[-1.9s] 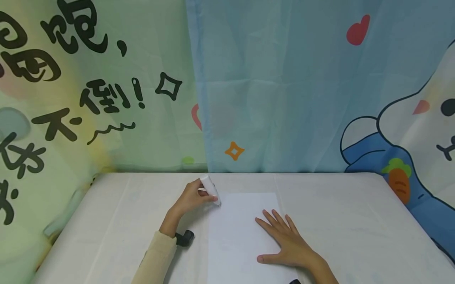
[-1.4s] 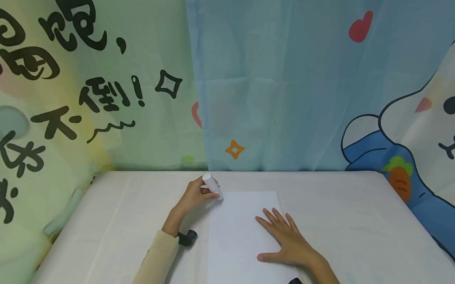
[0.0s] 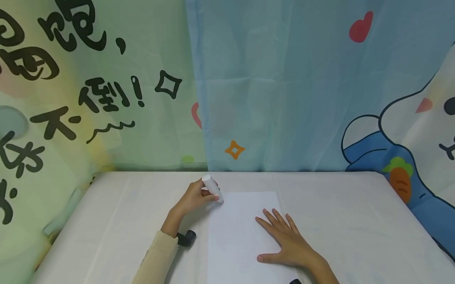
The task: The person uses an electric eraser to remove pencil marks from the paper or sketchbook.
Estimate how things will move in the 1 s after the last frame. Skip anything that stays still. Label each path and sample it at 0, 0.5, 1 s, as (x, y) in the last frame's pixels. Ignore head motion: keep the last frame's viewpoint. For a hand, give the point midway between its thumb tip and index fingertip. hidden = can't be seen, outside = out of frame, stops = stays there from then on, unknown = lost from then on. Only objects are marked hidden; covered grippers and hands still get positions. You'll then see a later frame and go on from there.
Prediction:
white electric eraser: (213, 189) (212, 188) (198, 206)
left hand: (233, 189) (230, 185) (218, 198)

